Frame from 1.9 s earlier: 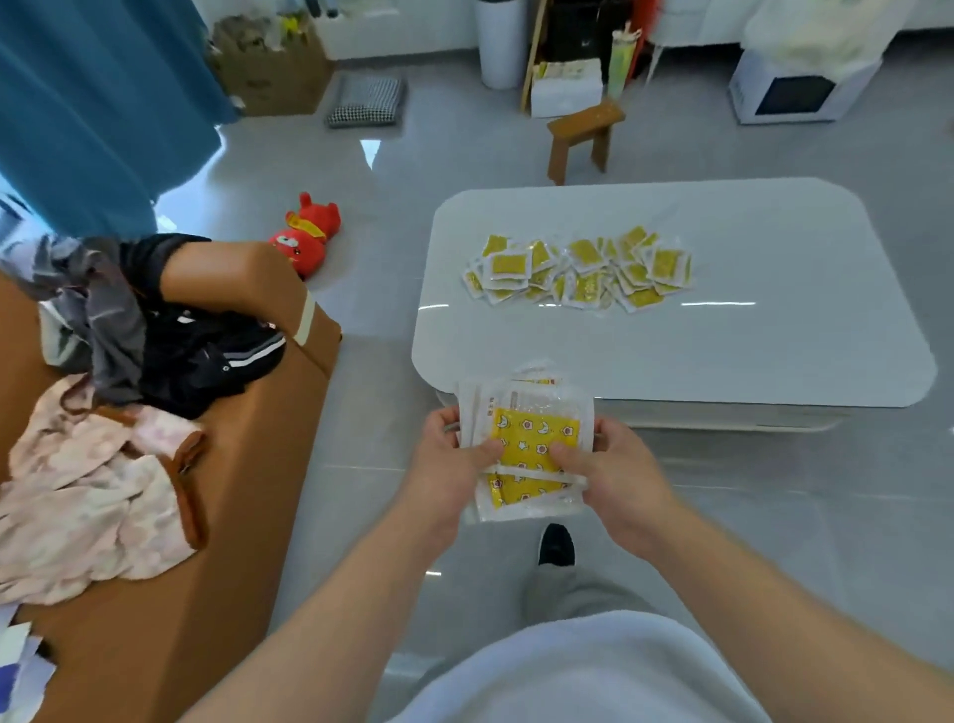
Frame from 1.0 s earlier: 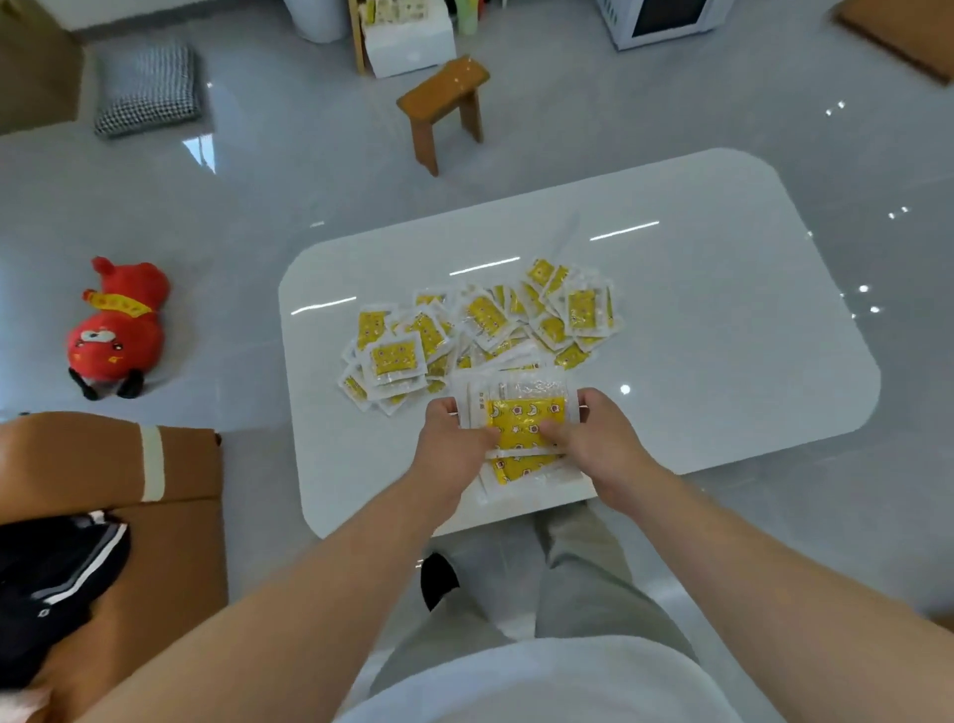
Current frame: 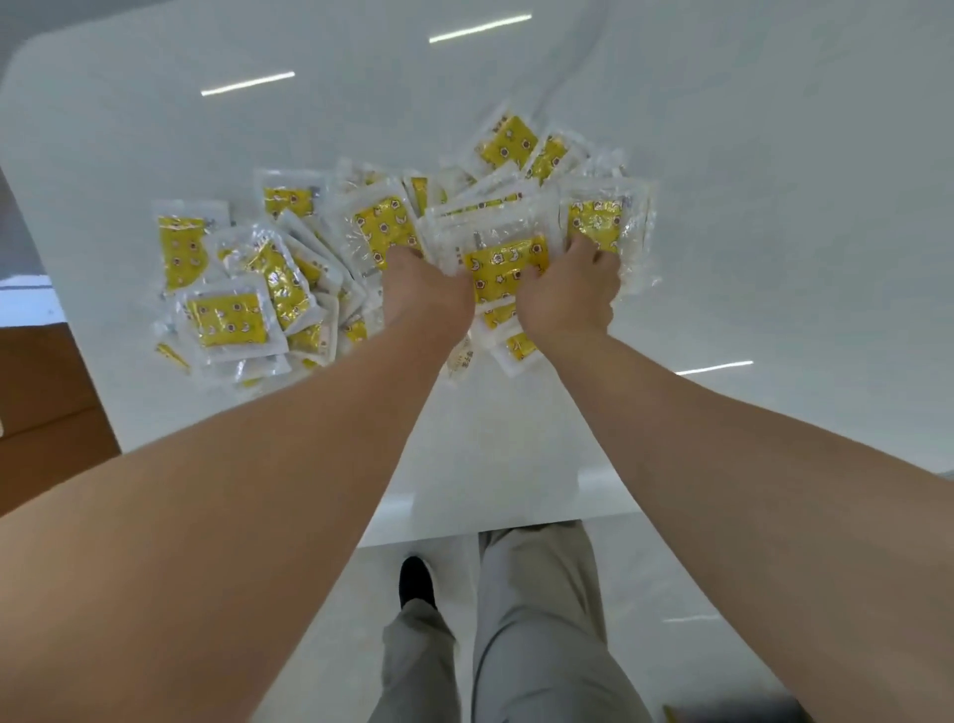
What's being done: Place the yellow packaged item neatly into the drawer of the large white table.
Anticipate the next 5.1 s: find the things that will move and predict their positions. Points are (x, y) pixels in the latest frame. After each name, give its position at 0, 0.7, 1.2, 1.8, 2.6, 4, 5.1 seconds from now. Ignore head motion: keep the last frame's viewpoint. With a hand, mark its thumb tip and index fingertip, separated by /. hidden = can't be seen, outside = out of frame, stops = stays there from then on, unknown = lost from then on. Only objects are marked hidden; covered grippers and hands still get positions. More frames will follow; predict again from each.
left hand: (463, 265)/(419, 257) outside outside outside unknown
right hand: (535, 267)/(572, 246) (185, 619)/(197, 628) unknown

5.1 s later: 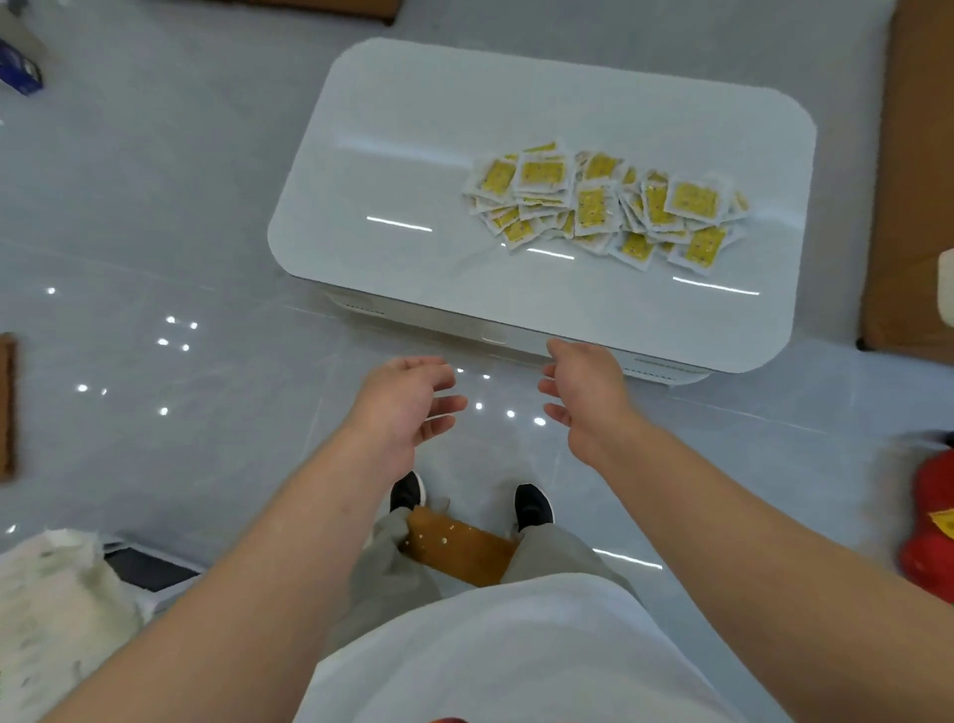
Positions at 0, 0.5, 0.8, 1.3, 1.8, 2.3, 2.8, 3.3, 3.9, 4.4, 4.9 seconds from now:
white table drawer: (499, 338) (499, 338) (499, 338) (499, 338) (499, 338) (494, 337) (480, 361) (483, 366) (484, 387) (501, 384) (501, 384)
left hand: (445, 368)/(444, 360) (463, 368)/(465, 362) (500, 378)/(501, 371) (485, 355)/(483, 351) (480, 359)/(484, 338) (469, 362)/(488, 337) (469, 338)/(470, 337) (471, 349)/(461, 352) (472, 377)/(462, 378) (475, 348)/(476, 345) (481, 311)/(486, 304)
right hand: (551, 347)/(552, 361) (576, 341)/(573, 358) (616, 354)/(610, 368) (602, 353)/(596, 372) (508, 354)/(512, 346) (498, 369)/(501, 347) (520, 353)/(517, 354) (519, 358)/(525, 364) (504, 375)/(517, 390) (505, 347)/(512, 352) (525, 309)/(527, 316)

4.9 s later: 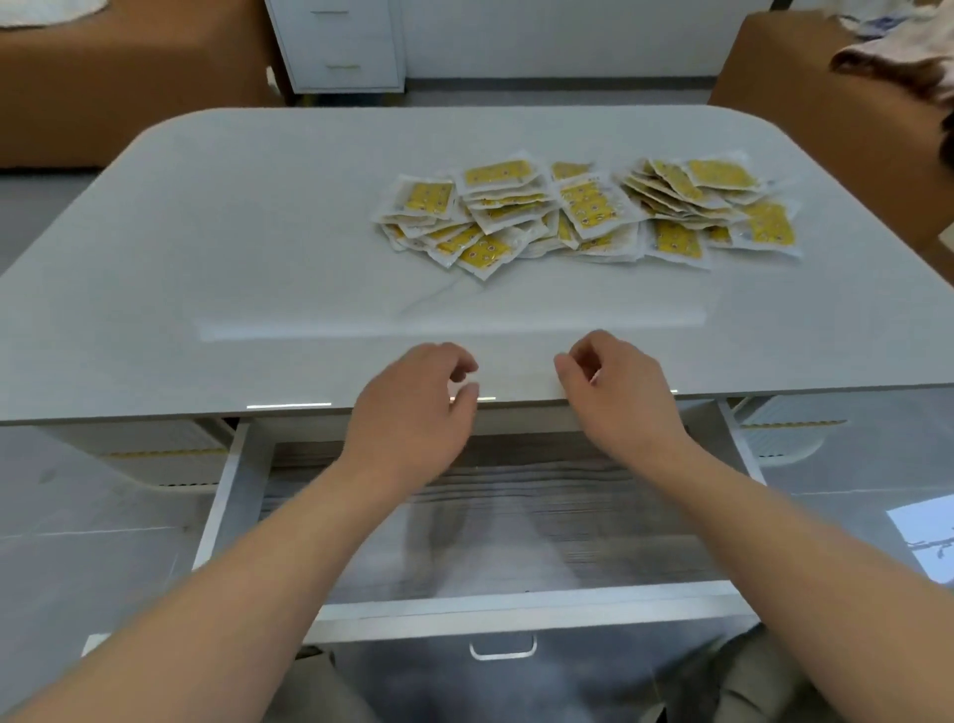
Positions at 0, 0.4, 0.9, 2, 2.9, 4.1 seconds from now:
yellow packet: (428, 197) (428, 197) (405, 203) (426, 385) (321, 554) (291, 573)
yellow packet: (590, 206) (590, 206) (587, 226) (539, 368) (460, 499) (388, 531)
left hand: (471, 379)/(476, 363) (465, 268)/(452, 236) (472, 248)/(421, 226) (441, 385)/(408, 328) (331, 548)/(337, 515) (283, 511)/(299, 461)
right hand: (561, 351)/(568, 370) (592, 264)/(606, 214) (580, 250)/(597, 224) (534, 375)/(534, 314) (452, 490)/(444, 486) (410, 491)/(387, 503)

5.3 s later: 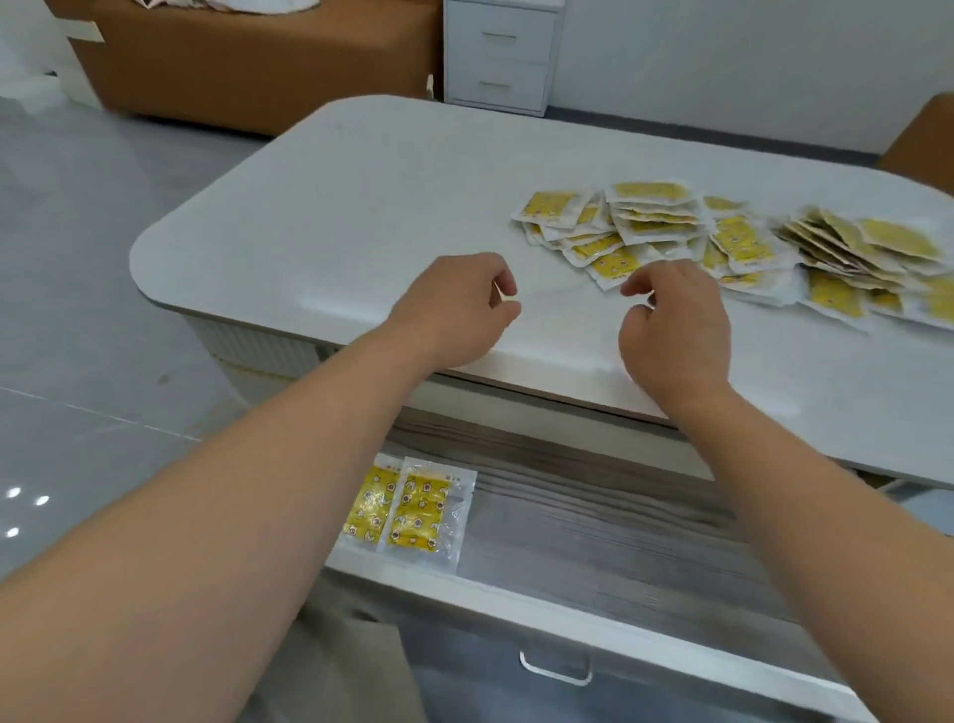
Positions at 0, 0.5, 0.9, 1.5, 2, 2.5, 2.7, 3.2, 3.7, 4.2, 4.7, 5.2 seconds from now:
yellow packet: (547, 204) (538, 214) (531, 222) (525, 329) (529, 333) (537, 357) (541, 358) (511, 479) (480, 529) stops
yellow packet: (614, 265) (616, 269) (618, 272) (636, 299) (641, 301) (643, 296) (651, 295) (635, 456) (569, 525) (532, 545) stops
left hand: (514, 300)/(511, 292) (590, 234)/(572, 191) (563, 252)/(535, 236) (524, 342)/(519, 347) (535, 339)/(525, 301) (568, 364)/(529, 323) (569, 372)/(536, 303) (520, 473)/(541, 425) (491, 501)/(495, 475) (488, 518)/(490, 470) (507, 498)/(501, 458) (531, 424)/(530, 412)
right hand: (653, 314)/(630, 288) (630, 297)/(625, 247) (622, 282)/(632, 304) (641, 304)/(661, 292) (643, 307)/(667, 302) (643, 304)/(666, 293) (647, 306)/(674, 272) (651, 453)/(661, 427) (580, 530)/(587, 468) (544, 552)/(554, 490) (570, 510)/(568, 471) (628, 477)/(602, 479)

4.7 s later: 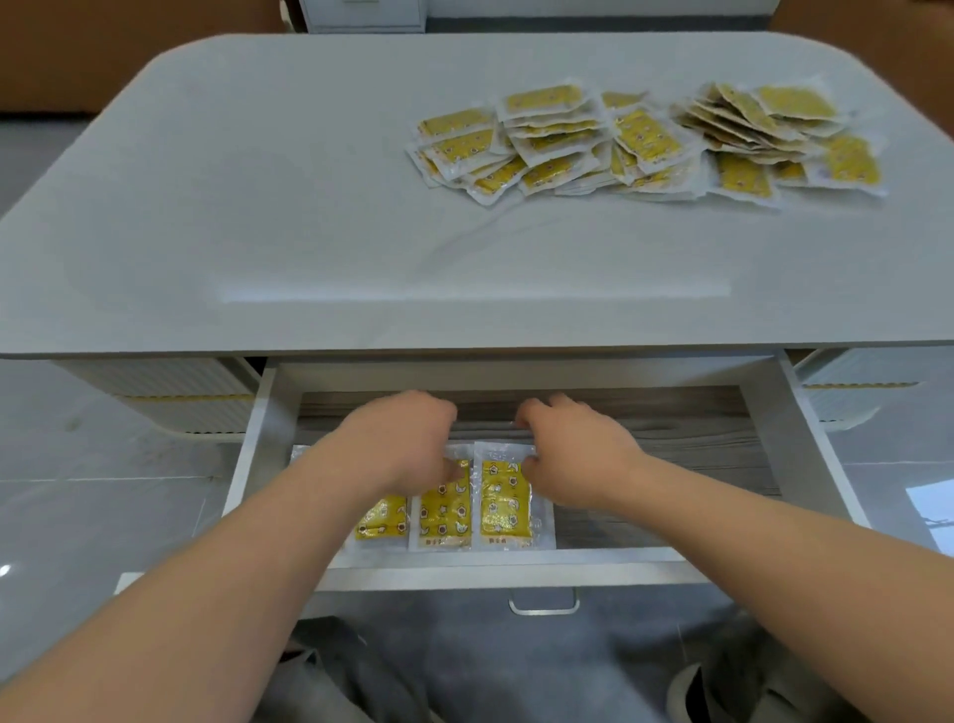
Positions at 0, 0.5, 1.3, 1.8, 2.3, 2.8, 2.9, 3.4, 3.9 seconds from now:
yellow packet: (543, 100) (543, 100) (543, 100) (545, 99) (536, 204) (557, 307) (558, 323) (550, 338) (575, 476)
yellow packet: (647, 136) (647, 136) (647, 136) (647, 136) (663, 155) (639, 279) (638, 296) (670, 332) (677, 461)
left hand: (462, 463)/(449, 423) (465, 387)/(462, 373) (587, 210)/(577, 166) (605, 177)/(553, 119) (565, 218)/(524, 210) (548, 294)/(544, 287) (557, 304)/(541, 280) (558, 329)/(544, 252) (557, 435)/(560, 417)
right hand: (527, 457)/(518, 418) (573, 414)/(549, 421) (662, 212)/(678, 156) (636, 202)/(667, 139) (637, 197)/(660, 173) (650, 281)/(660, 278) (637, 302)/(650, 269) (669, 338)/(683, 252) (671, 420)/(649, 413)

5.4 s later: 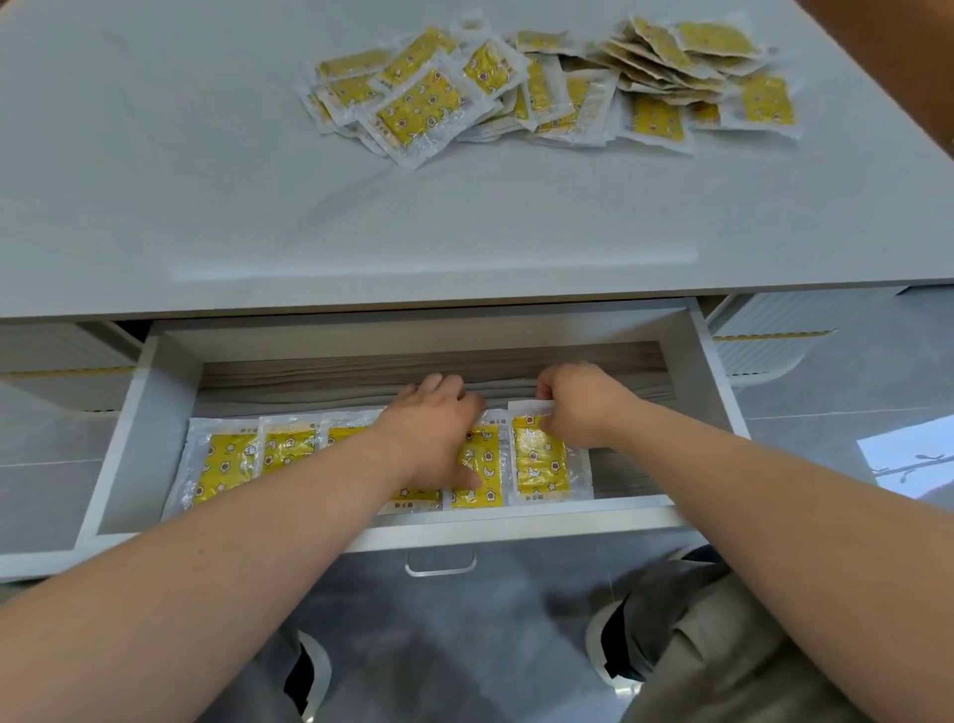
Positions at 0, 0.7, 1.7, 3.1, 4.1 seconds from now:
yellow packet: (420, 109) (420, 109) (446, 167) (431, 290) (482, 376)
yellow packet: (571, 104) (571, 104) (575, 105) (540, 296) (587, 451)
left hand: (483, 476)/(486, 398) (471, 228)/(461, 205) (457, 169)/(429, 172) (446, 277)/(425, 226) (499, 374)/(481, 341)
right hand: (549, 419)/(540, 399) (604, 278)/(583, 301) (544, 160)/(576, 140) (542, 310)/(551, 277) (602, 425)/(577, 367)

